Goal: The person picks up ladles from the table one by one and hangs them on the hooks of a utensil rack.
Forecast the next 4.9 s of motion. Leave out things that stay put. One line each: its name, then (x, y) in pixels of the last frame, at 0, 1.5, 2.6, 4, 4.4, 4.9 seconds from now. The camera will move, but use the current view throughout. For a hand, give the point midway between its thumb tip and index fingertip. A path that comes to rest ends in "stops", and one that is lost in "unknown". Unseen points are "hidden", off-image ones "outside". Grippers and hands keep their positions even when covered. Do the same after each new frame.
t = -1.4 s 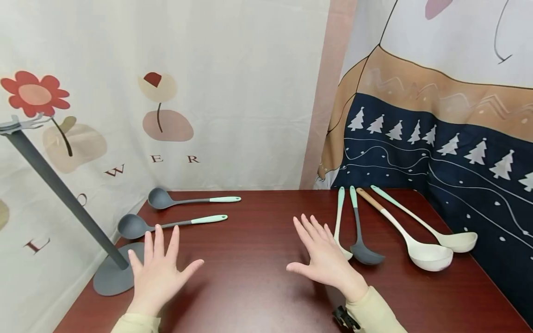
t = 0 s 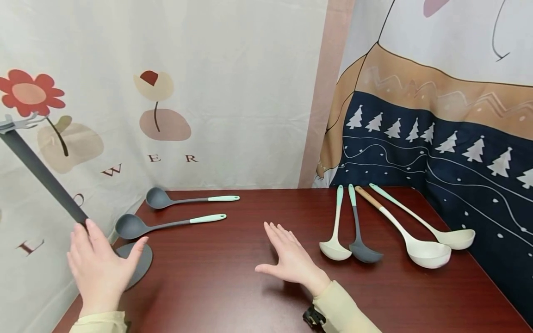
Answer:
dark gray utensil rack: (71, 204) (71, 204) (142, 178) (219, 171) (236, 161) (257, 156)
left hand: (108, 230) (55, 197) (135, 173) (215, 163) (232, 152) (252, 147)

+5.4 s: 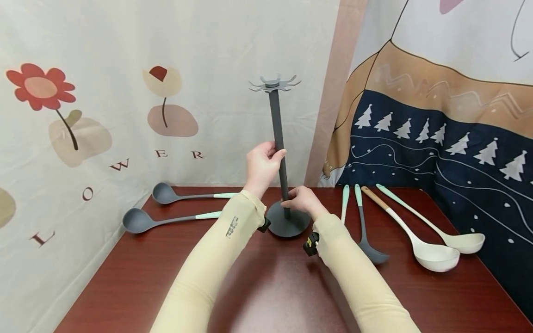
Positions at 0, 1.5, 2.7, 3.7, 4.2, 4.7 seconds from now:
dark gray utensil rack: (281, 155) (298, 162) (300, 168) stops
left hand: (278, 148) (295, 156) (298, 161) stops
right hand: (275, 204) (284, 209) (285, 215) (303, 191) (320, 185) (331, 188)

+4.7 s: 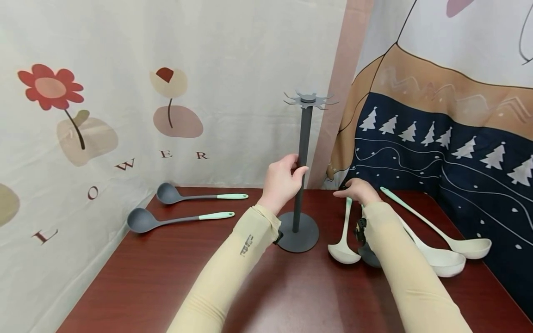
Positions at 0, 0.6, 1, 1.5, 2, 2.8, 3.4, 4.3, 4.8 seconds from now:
right hand: (335, 190) (339, 202) (342, 201) (339, 207) (336, 213) (336, 215) (337, 217) (338, 215) (339, 210)

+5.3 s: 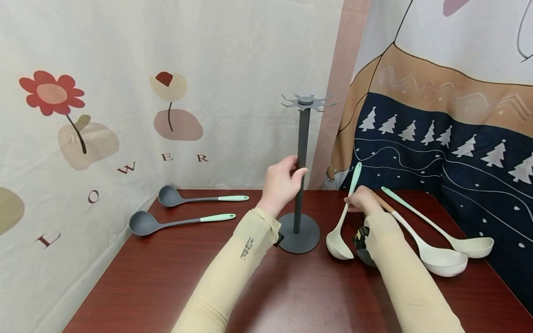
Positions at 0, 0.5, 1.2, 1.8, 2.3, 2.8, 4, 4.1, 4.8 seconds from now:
cream ladle with mint handle: (344, 214) (345, 203) (346, 193) (345, 182) (344, 169) (344, 157) (333, 149) (332, 149) (325, 151)
right hand: (341, 202) (341, 193) (344, 183) (342, 174) (340, 164) (338, 154) (325, 147) (323, 148) (318, 150)

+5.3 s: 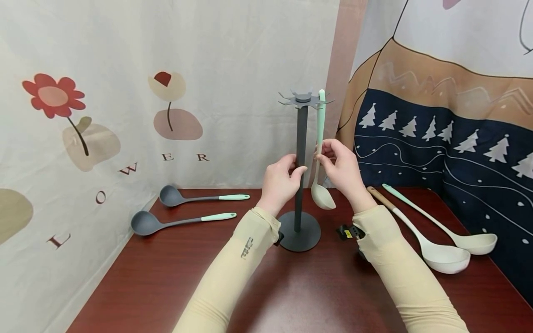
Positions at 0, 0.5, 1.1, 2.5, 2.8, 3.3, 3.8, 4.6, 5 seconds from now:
right hand: (311, 153) (308, 155) (313, 156) (342, 173) (347, 175) (349, 181) (352, 192) (355, 201) (356, 212)

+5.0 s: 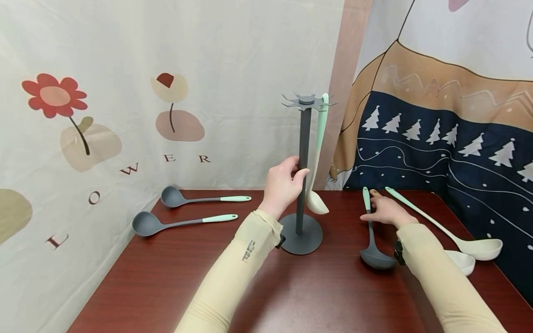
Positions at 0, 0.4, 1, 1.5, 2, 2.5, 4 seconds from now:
gray ladle with mint handle: (371, 231) (371, 231) (371, 231) (371, 232) (371, 232) (369, 230) (368, 218)
right hand: (359, 215) (361, 219) (362, 223) (364, 225) (363, 226) (361, 223) (360, 208)

